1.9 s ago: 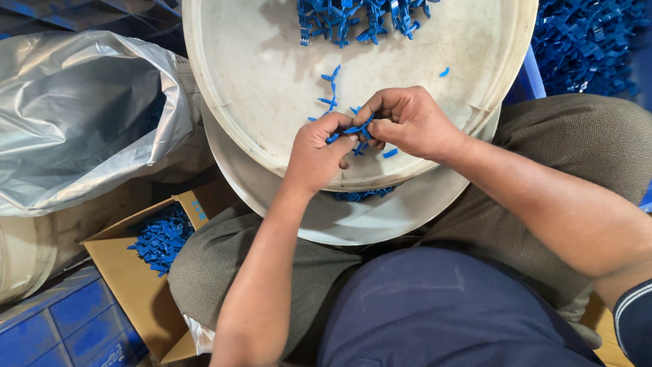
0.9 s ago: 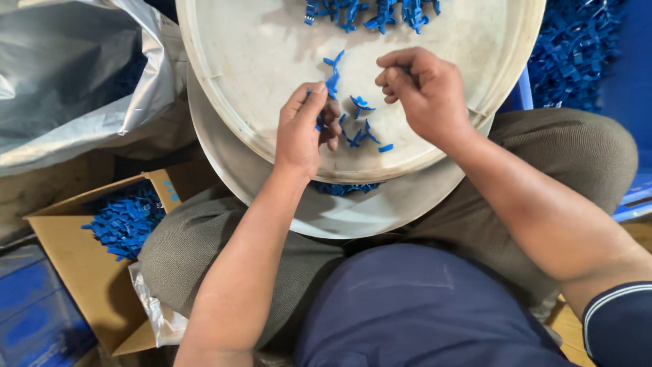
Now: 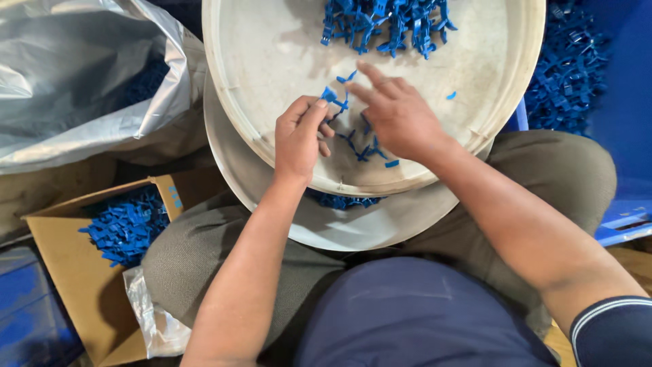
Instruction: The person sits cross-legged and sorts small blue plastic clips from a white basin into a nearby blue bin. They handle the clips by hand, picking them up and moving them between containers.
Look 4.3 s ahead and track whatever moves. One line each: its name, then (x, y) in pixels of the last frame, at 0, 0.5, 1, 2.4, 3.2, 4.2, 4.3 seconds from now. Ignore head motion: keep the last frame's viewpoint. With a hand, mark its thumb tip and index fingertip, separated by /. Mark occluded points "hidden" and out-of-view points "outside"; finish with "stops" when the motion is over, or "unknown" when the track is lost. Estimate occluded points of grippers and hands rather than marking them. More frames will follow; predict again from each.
handful of blue plastic clips: (326, 102) (317, 120) (320, 113) (320, 100) (358, 139) hidden hidden
blue plastic clip: (347, 79) (359, 101) (354, 93) (387, 126) (375, 119) hidden hidden
left hand: (322, 102)/(331, 111) (308, 103)/(319, 104) (342, 112)/(321, 122) (330, 113)/(332, 95) (377, 147)/(370, 146) (332, 14)/(326, 10) (328, 16)/(322, 14)
right hand: (372, 112)/(352, 85) (389, 97)/(381, 85) (380, 118)/(381, 111) (380, 138)/(375, 124) (374, 117)/(374, 115) (360, 188)/(353, 168) (362, 184)/(355, 166)

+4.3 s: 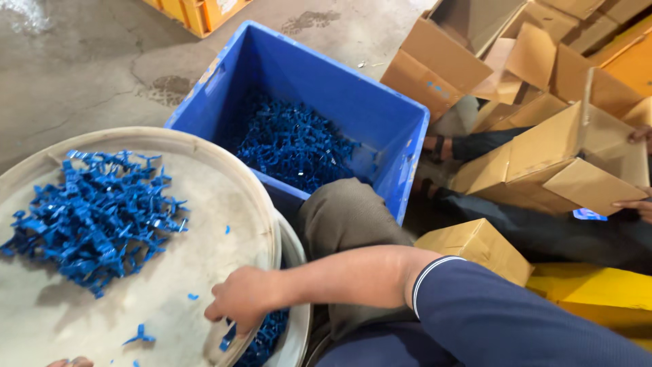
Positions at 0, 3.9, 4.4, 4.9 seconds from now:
left hand: (104, 244)/(97, 245) outside outside (72, 328)/(44, 328)
right hand: (241, 330)/(225, 321) (271, 268)/(271, 260) (259, 277)/(257, 270) (214, 201)/(192, 170)

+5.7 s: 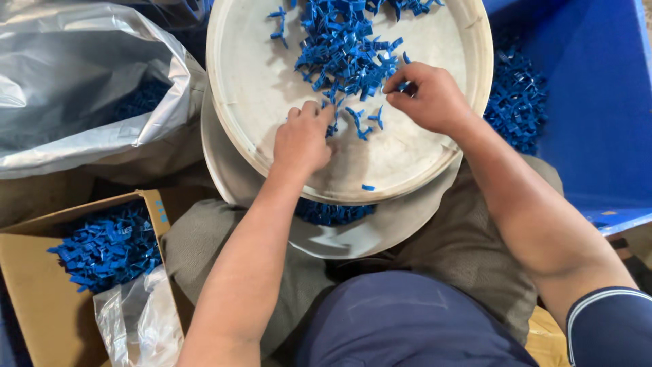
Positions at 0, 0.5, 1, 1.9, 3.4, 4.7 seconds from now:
handful of blue plastic clips: hidden (357, 110) (362, 113) (324, 106) (355, 128) (330, 127)
left hand: (327, 146)/(330, 112) (373, 114)/(357, 91) (371, 115)/(364, 136) (331, 96)/(335, 108) (367, 138)/(352, 143) (350, 119)/(342, 124)
right hand: (389, 97)/(390, 89) (384, 124)/(378, 106) (384, 128)/(374, 121) (385, 177)/(380, 171) (376, 134)/(380, 123) (389, 131)/(383, 122)

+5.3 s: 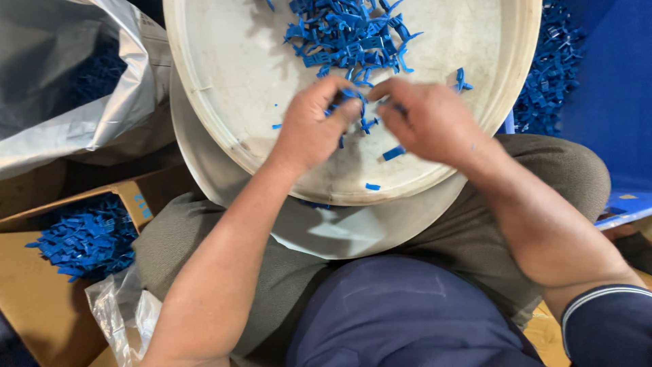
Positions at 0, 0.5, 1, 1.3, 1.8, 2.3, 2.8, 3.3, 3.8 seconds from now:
handful of blue plastic clips: (341, 102) (312, 107) (347, 111) (347, 129) (338, 115) (283, 90) (318, 121) (321, 98) (306, 80)
left hand: (361, 96)/(357, 89) (328, 84)/(326, 84) (376, 103)/(369, 121) (366, 137)/(361, 139) (362, 122)/(361, 109) (286, 54)/(291, 45) (343, 107)/(331, 110) (325, 111)/(320, 108) (326, 84)/(323, 94)
right hand: (385, 113)/(381, 96) (380, 138)/(379, 124) (368, 137)/(380, 112) (375, 128)/(375, 99) (372, 133)/(370, 115) (416, 94)/(414, 69) (367, 132)/(374, 121) (386, 108)/(386, 119) (401, 121)/(401, 107)

